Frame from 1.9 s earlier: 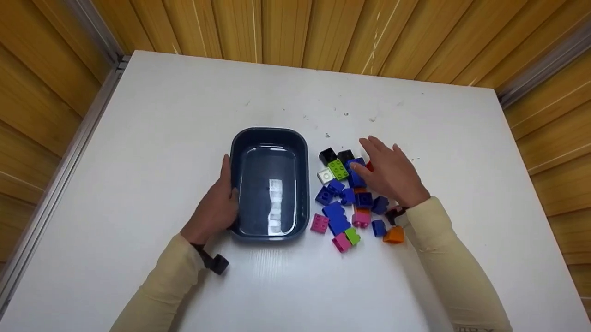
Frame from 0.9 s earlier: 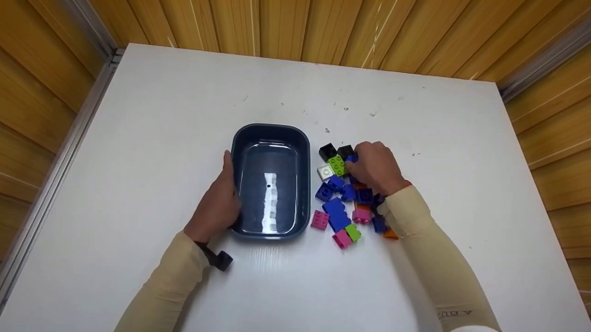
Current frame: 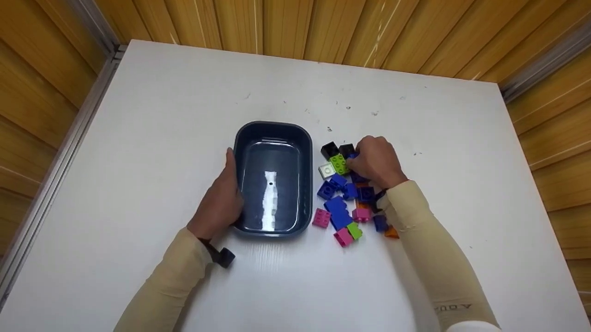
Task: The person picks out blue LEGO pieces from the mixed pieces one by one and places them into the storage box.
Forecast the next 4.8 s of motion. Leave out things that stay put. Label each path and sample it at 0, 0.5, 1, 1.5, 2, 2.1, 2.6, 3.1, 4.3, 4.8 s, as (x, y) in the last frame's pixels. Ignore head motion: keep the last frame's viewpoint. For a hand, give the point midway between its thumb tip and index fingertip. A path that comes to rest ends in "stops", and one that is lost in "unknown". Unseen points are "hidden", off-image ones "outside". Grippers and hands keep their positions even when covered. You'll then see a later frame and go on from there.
blue LEGO brick: (354, 157) (356, 154) (358, 151) (359, 148) (360, 147) (360, 147) (361, 145) (358, 143) (330, 131) (314, 128)
right hand: (360, 167) (363, 165) (362, 160) (363, 158) (363, 156) (363, 155) (364, 155) (362, 153) (340, 143) (318, 139)

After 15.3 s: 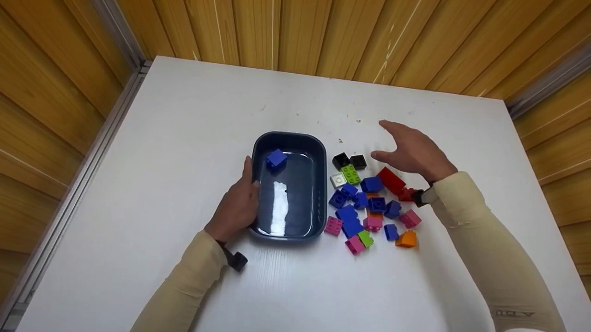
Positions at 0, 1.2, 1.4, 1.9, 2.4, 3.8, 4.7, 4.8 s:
dark blue square LEGO brick: (377, 205) (380, 203) (381, 203) (383, 201) (383, 197) (361, 182) (342, 181) (339, 181)
right hand: (381, 144) (379, 209) (381, 210) (382, 209) (382, 206) (360, 188) (342, 188) (339, 189)

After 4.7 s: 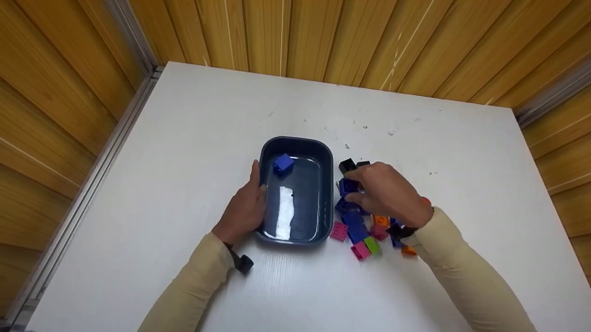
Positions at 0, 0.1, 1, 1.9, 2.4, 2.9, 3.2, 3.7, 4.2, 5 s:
dark blue square LEGO brick: (348, 186) (346, 186) (334, 186) (324, 184) (319, 181) (316, 174) (314, 169) (312, 164) (311, 161) (309, 158)
right hand: (348, 193) (345, 194) (331, 192) (320, 191) (316, 187) (314, 181) (313, 177) (312, 173) (312, 170) (311, 168)

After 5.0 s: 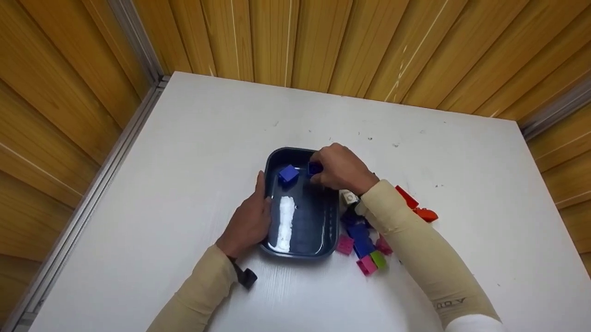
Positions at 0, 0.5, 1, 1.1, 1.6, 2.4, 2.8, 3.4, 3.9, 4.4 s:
dark blue square LEGO brick: (315, 169) (314, 169) (311, 169) (310, 170) (306, 174) stops
right hand: (317, 179) (316, 178) (314, 179) (314, 179) (312, 181) (313, 183) (328, 165) (384, 203) (384, 210) (382, 209)

